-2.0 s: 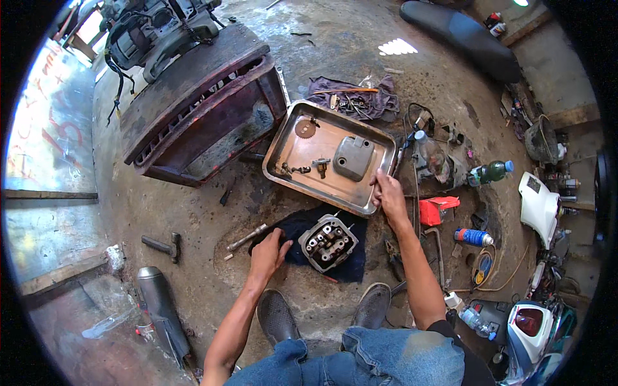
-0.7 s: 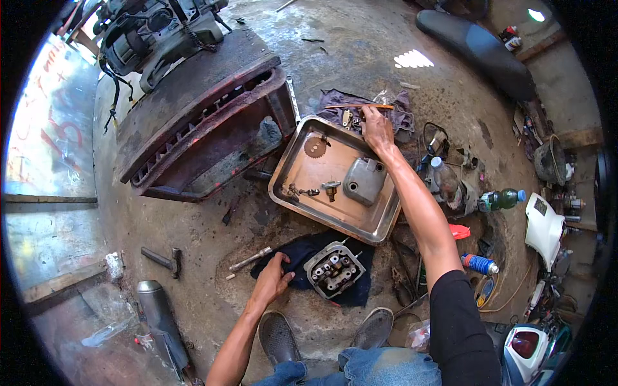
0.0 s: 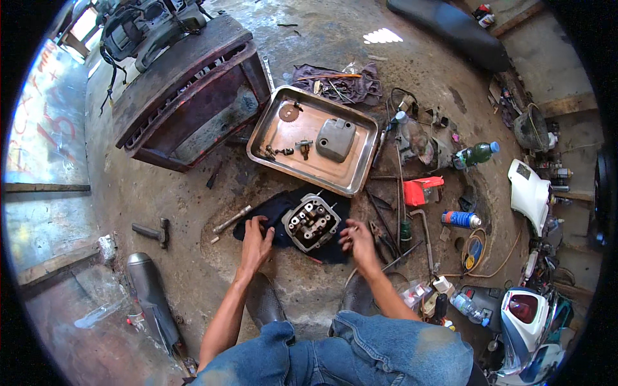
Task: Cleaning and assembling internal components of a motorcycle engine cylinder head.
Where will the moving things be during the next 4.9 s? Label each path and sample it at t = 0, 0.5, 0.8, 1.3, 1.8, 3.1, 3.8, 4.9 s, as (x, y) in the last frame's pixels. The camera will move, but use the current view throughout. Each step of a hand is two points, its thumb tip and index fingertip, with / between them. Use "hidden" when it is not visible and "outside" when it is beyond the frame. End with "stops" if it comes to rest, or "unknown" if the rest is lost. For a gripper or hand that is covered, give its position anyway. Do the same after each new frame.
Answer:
blue spray can: (462, 220) (462, 220) (462, 220) (462, 220) (461, 218) (293, 249) (274, 243) (345, 219)
small steel rocker shaft: hidden (345, 249) (327, 249) (314, 245) (259, 220) (243, 221) (246, 215) (209, 206)
left hand: (272, 230)/(264, 219) (281, 245)/(275, 234) (326, 262)/(326, 243) (306, 234)/(311, 230) (258, 218)/(257, 204) (247, 225)/(232, 200) (254, 225)/(231, 199) (222, 212)/(213, 194)
right hand: (352, 225)/(347, 221) (351, 234)/(343, 235) (336, 237)/(334, 230) (385, 236)/(389, 219) (462, 214)/(486, 220) (277, 255)/(276, 217) (259, 254)/(259, 221) (333, 217)/(360, 186)

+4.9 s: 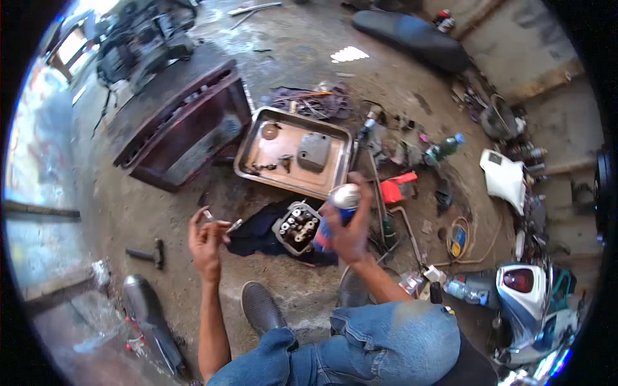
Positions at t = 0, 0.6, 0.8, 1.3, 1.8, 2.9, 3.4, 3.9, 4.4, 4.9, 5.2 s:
motorcycle cylinder head: (297, 229) (297, 229) (297, 229) (297, 229) (297, 229) (310, 224) stops
blue spray can: (337, 214) (441, 214) stops
small steel rocker shaft: (210, 216) (242, 223) (266, 232) (316, 256) (317, 253) (311, 244) (307, 243) (309, 243) hidden hidden hidden
left hand: (222, 221)/(212, 206) (243, 227)/(233, 213) (271, 238)/(262, 225) (319, 264)/(315, 244) (310, 263)/(303, 242) (292, 243)/(285, 235) stops
right hand: (326, 213)/(347, 185) (443, 200)/(461, 202) (446, 202)/(466, 206) (322, 259)/(317, 258) (320, 256)/(317, 257) (312, 246)/(312, 246) (308, 243)/(311, 240) (311, 244)/(314, 239) (312, 243)/(307, 225) stops

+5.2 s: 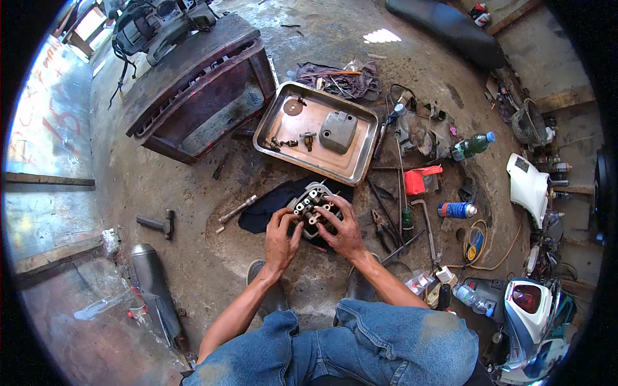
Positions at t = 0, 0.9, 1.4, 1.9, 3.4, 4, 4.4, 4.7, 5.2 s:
left hand: (301, 225)/(295, 218) (315, 229)/(301, 200) (315, 227)/(299, 199) (315, 227)/(300, 200) (299, 226)/(293, 218) (298, 227)/(290, 215) (311, 235)/(296, 202) stops
right hand: (321, 226)/(318, 208) (324, 224)/(333, 215) (323, 225)/(332, 215) (322, 224)/(330, 218) (415, 211)/(417, 209) (329, 233)/(333, 228) (322, 231)/(325, 225) stops

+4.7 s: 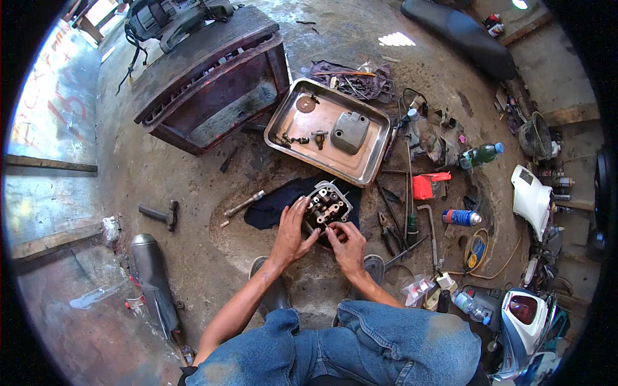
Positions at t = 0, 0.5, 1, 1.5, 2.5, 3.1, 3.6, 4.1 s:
left hand: (317, 232)/(306, 198) (317, 231)/(305, 199) (306, 223)/(299, 216) (305, 223)/(299, 217) (314, 201)/(306, 198) (310, 218)/(304, 222) (287, 186)/(285, 192) (285, 193)/(286, 191)
right hand: (328, 230)/(331, 226) (327, 228)/(330, 224) (377, 234)/(379, 234) (380, 241)/(382, 240) (340, 213)/(345, 212) (341, 203)/(342, 196) (307, 149)/(306, 141) (312, 159)/(311, 152)

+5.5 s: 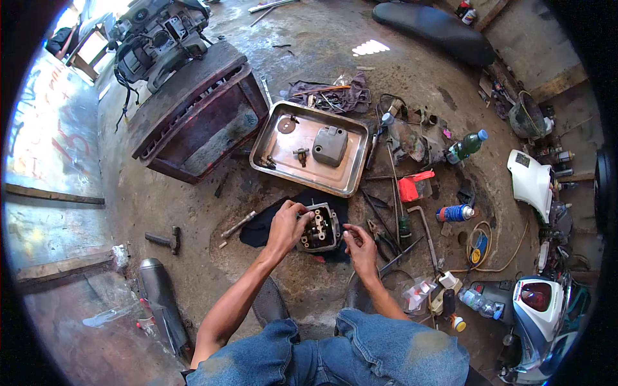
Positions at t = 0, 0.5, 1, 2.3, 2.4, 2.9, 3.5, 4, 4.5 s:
left hand: (310, 215)/(305, 212) (310, 214)/(304, 210) (276, 213)/(274, 211) (294, 247)/(288, 230) (293, 247)/(288, 230) (289, 245)/(286, 230) (289, 245)/(286, 228) (286, 242)/(284, 229) (283, 239)/(283, 229)
right hand: (345, 233)/(344, 227) (353, 226)/(352, 230) (339, 179)/(340, 182) (331, 140)/(329, 130) (333, 137)/(332, 127) (353, 106)/(353, 104) (352, 225)/(351, 219) (347, 247)/(348, 235) (351, 248)/(350, 240)

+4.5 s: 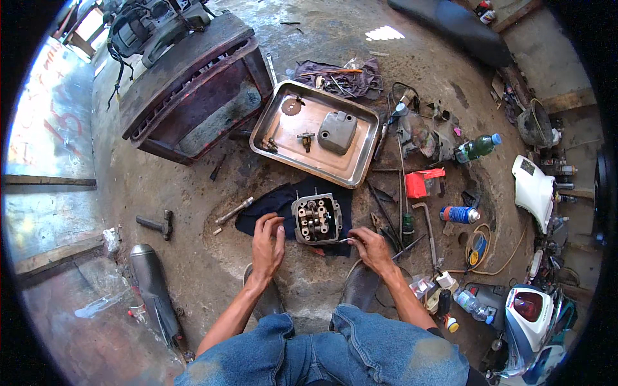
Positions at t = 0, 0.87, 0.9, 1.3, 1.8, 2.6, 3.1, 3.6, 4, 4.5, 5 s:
blue spray can: (460, 214) (458, 214) (458, 215) (467, 219) (305, 230) (262, 244) (265, 243) (270, 239) (270, 238) (264, 236) (264, 236)
small steel rocker shaft: (345, 240) (287, 213) (289, 211) (286, 204) (260, 197) (239, 214) (241, 214) (240, 210) (242, 210) (239, 208) (245, 205)
left hand: (282, 229)/(281, 219) (285, 220)/(296, 210) (285, 218)/(295, 206) (288, 215)/(288, 191) (262, 209)/(255, 183) (235, 225)/(241, 205) (238, 224)/(243, 204) (239, 224)/(237, 198) (242, 222)/(232, 192) (238, 213)/(230, 184) (245, 210)/(240, 183)
right hand: (351, 241)/(351, 233) (460, 217)/(480, 223) (460, 214)/(482, 221) (469, 208)/(486, 212) (291, 237)/(298, 203) (253, 254)/(249, 226) (256, 250)/(255, 223) (260, 248)/(260, 218) (259, 246)/(261, 217) (257, 240)/(255, 212) (255, 242)/(255, 213)

